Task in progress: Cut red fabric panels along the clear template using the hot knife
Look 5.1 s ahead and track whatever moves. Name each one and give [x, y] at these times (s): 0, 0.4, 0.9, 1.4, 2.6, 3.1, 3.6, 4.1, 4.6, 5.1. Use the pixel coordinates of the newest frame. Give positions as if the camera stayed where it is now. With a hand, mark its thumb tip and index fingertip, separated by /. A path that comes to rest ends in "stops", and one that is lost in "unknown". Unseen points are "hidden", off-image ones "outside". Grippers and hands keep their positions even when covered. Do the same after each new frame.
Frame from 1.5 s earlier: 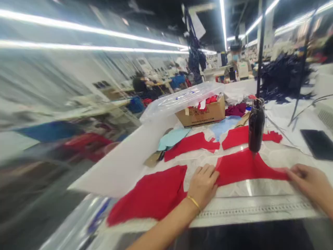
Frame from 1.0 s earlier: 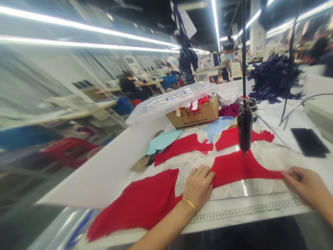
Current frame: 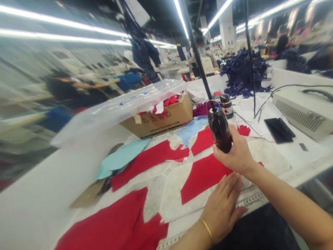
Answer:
black hot knife: [220, 129] [259, 123] [276, 125] [277, 128] [233, 111] [236, 112] [225, 136] [199, 146] [167, 162] [164, 162]
left hand: [244, 207]/[244, 179] [267, 207]/[262, 175] [268, 207]/[262, 173] [267, 202]/[262, 173] [240, 182]/[234, 161] [242, 184]/[234, 161] [239, 207]/[225, 177] [232, 206]/[217, 182] [230, 205]/[219, 181] [232, 204]/[220, 181]
right hand: [215, 145]/[216, 132] [242, 132]/[250, 130] [253, 135]/[263, 133] [254, 136]/[263, 135] [218, 120]/[225, 114] [219, 119]/[227, 114] [211, 129]/[221, 123] [176, 154]/[193, 144] [151, 173]/[158, 164] [149, 174]/[158, 165]

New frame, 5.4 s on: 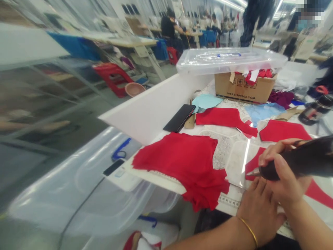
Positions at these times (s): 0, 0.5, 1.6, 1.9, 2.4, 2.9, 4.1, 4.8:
black hot knife: [301, 160] [302, 163] [312, 125] [311, 133] [316, 140] [321, 138] outside outside
left hand: [290, 215]/[281, 184] [291, 212]/[282, 181] [291, 214]/[277, 181] [289, 215]/[276, 181] [292, 215]/[277, 181] [288, 213]/[277, 181] [287, 209]/[277, 180] [284, 206]/[276, 180]
right hand: [272, 153]/[284, 145] [274, 154]/[285, 146] [282, 122]/[286, 126] [279, 127]/[283, 130] [279, 135]/[289, 131] [286, 133]/[294, 127] [312, 125]/[319, 126] [327, 126]/outside

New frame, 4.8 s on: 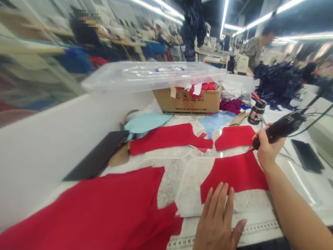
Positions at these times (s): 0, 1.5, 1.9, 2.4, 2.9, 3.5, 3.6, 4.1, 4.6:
black hot knife: [280, 129] [266, 165] [277, 160] [294, 161] [309, 161] [318, 159] [318, 159] [316, 159] outside
left hand: [243, 215]/[234, 189] [207, 214]/[211, 192] [208, 213]/[212, 192] [209, 211]/[212, 191] [231, 213]/[239, 197] [267, 206]/[266, 179] [268, 205]/[267, 177] [267, 205]/[262, 176] [273, 213]/[272, 182]
right hand: [259, 127]/[268, 126] [231, 172]/[240, 164] [243, 166]/[252, 161] [261, 162]/[271, 158] [275, 160]/[285, 157] [291, 158]/[296, 156] [291, 158]/[296, 156] [287, 159]/[294, 155] [304, 161]/[311, 158]

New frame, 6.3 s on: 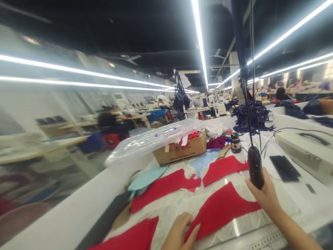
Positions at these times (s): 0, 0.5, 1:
black hot knife: [255, 167] [243, 167] [243, 167]
red fabric panel: [223, 208] [212, 217] [198, 229]
right hand: [247, 177]/[251, 174] [246, 189]/[249, 180] [241, 221]/[242, 222]

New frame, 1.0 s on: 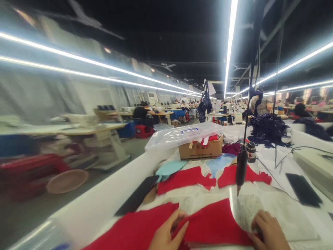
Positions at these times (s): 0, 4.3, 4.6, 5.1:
left hand: [189, 220]/[188, 220] outside outside [219, 197]/[220, 195]
right hand: [252, 230]/[252, 232] outside/[220, 247] [212, 240]/[218, 248] [238, 214]/[240, 223]

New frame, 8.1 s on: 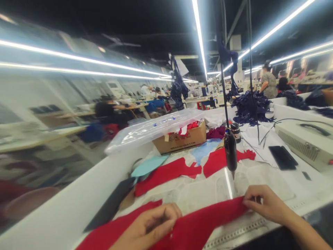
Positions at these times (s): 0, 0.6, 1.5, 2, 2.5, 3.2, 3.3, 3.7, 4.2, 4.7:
red fabric panel: [200, 224] [218, 213] [213, 203] [224, 195] [221, 203] [222, 201] [222, 201] [221, 196] stops
left hand: [177, 211]/[170, 225] [191, 200]/[183, 206] unknown
right hand: [243, 199]/[244, 207] [245, 183]/[241, 183] [242, 177]/[240, 175] [241, 175]/[239, 173] [249, 171]/[245, 169] [254, 169]/[250, 165] [254, 170]/[250, 165] [252, 172]/[247, 168] stops

